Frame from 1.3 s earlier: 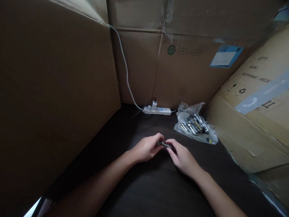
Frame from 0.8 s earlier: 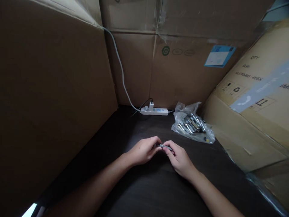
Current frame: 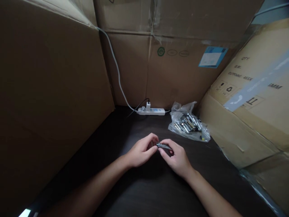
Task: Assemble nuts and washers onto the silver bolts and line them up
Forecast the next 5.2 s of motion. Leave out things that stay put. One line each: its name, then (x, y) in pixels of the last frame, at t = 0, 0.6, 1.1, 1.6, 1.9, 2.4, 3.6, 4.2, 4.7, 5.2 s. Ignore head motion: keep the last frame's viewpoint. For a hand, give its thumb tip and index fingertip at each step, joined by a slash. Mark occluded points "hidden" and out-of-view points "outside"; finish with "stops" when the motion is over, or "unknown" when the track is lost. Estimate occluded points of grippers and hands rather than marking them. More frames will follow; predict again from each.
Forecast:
left hand: (158, 146)/(159, 145) (159, 148)/(159, 146) (158, 146)/(158, 149) (158, 145)/(156, 150) (158, 151)/(161, 144) (155, 149)/(159, 144) (159, 151)/(161, 146) (159, 148)/(159, 147) (159, 147)/(154, 155) (161, 151)/(162, 147)

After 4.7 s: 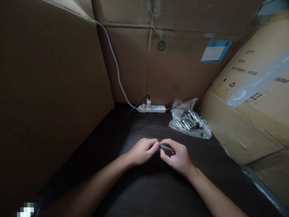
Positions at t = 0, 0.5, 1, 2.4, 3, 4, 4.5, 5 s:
left hand: (160, 144)/(154, 152) (161, 148)/(163, 144) (157, 141)/(153, 145) (158, 149)/(160, 145) (158, 150)/(160, 146) (149, 144)/(147, 141) (156, 149)/(158, 144) (159, 150)/(159, 147)
right hand: (162, 151)/(161, 147) (165, 149)/(163, 145) (165, 148)/(164, 144) (162, 148)/(159, 145) stops

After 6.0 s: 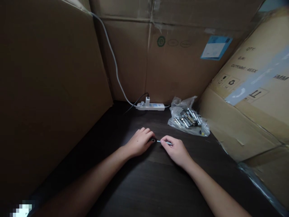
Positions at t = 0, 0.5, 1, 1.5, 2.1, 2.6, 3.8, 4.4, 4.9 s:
silver bolt: (165, 142) (161, 146) (160, 141) (162, 139) (159, 145) (157, 144) (155, 143) stops
silver bolt sleeve: hidden hidden (156, 140) (154, 138) (147, 145) (146, 145) (146, 143) stops
left hand: (154, 142)/(155, 140) (161, 149)/(160, 146) (156, 143)/(156, 141) (155, 140)/(154, 140) (141, 146)/(142, 145) (143, 147)/(143, 144) (145, 143)/(143, 142) (144, 143)/(143, 141) (144, 140)/(144, 139)
right hand: (162, 141)/(161, 145) (164, 142)/(163, 145) (164, 141)/(160, 141) (168, 139)/(165, 139) (166, 143)/(160, 144) (163, 145)/(159, 144) (162, 144)/(159, 144) stops

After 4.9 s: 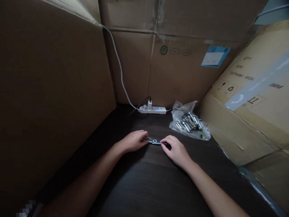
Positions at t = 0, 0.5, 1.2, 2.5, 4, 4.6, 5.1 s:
silver bolt: (158, 143) (155, 130) (150, 114) (153, 114) stops
silver bolt sleeve: (149, 143) (148, 130) (145, 115) stops
silver nut: (149, 140) (149, 128) hidden hidden hidden hidden hidden
silver flat washer: (154, 141) (154, 128) (149, 114) hidden hidden hidden hidden
silver bolt: hidden hidden hidden (191, 124) (166, 145) stops
left hand: (147, 142)/(146, 141) (147, 130)/(146, 129) (144, 116)/(144, 115) (146, 133)/(145, 134) (159, 144)/(161, 142) (161, 140)/(160, 145) (161, 141)/(161, 144)
right hand: (164, 145)/(161, 144) (160, 130)/(158, 130) (153, 116)/(152, 115) (187, 124)/(189, 122) (162, 145)/(161, 143) (162, 149)/(160, 145) (163, 148)/(161, 143)

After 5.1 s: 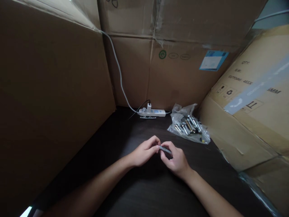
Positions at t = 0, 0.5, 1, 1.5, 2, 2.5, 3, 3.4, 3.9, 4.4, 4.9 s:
left hand: (160, 146)/(160, 149) (159, 145)/(160, 146) (158, 150)/(160, 148) (157, 150)/(160, 146) (158, 144)/(157, 151) (160, 147)/(157, 153) (160, 147)/(156, 154) (157, 145)/(157, 150) (159, 148)/(159, 151) (159, 147)/(158, 149) (159, 145)/(154, 155)

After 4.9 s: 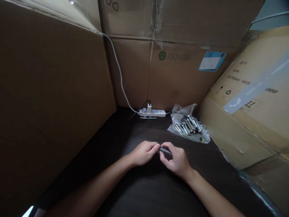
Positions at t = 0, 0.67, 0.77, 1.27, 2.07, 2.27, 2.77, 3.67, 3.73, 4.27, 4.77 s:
silver bolt: (166, 151) (165, 151) (165, 151) (161, 147) (164, 147) (165, 146) (165, 146) (165, 146) (165, 146) (163, 149) (163, 148)
silver flat washer: hidden (161, 149) (161, 149) (155, 145) (154, 145) (153, 145) (152, 145) (152, 145) (152, 145) hidden hidden
left hand: (160, 145)/(154, 155) (158, 144)/(153, 152) (158, 143)/(152, 151) (152, 140)/(151, 144) (151, 142)/(152, 146) (150, 144)/(148, 146) (153, 146)/(152, 146) (151, 147)/(150, 146) (150, 147)/(150, 146) (159, 149)/(161, 148) (157, 151)/(159, 150)
right hand: (162, 153)/(161, 148) (162, 153)/(161, 148) (162, 152)/(161, 148) (158, 149)/(156, 145) (159, 149)/(157, 146) (160, 148)/(158, 146) (161, 146)/(159, 145) (161, 147)/(159, 145) (161, 147)/(159, 145) (162, 150)/(159, 149) (161, 149)/(160, 150)

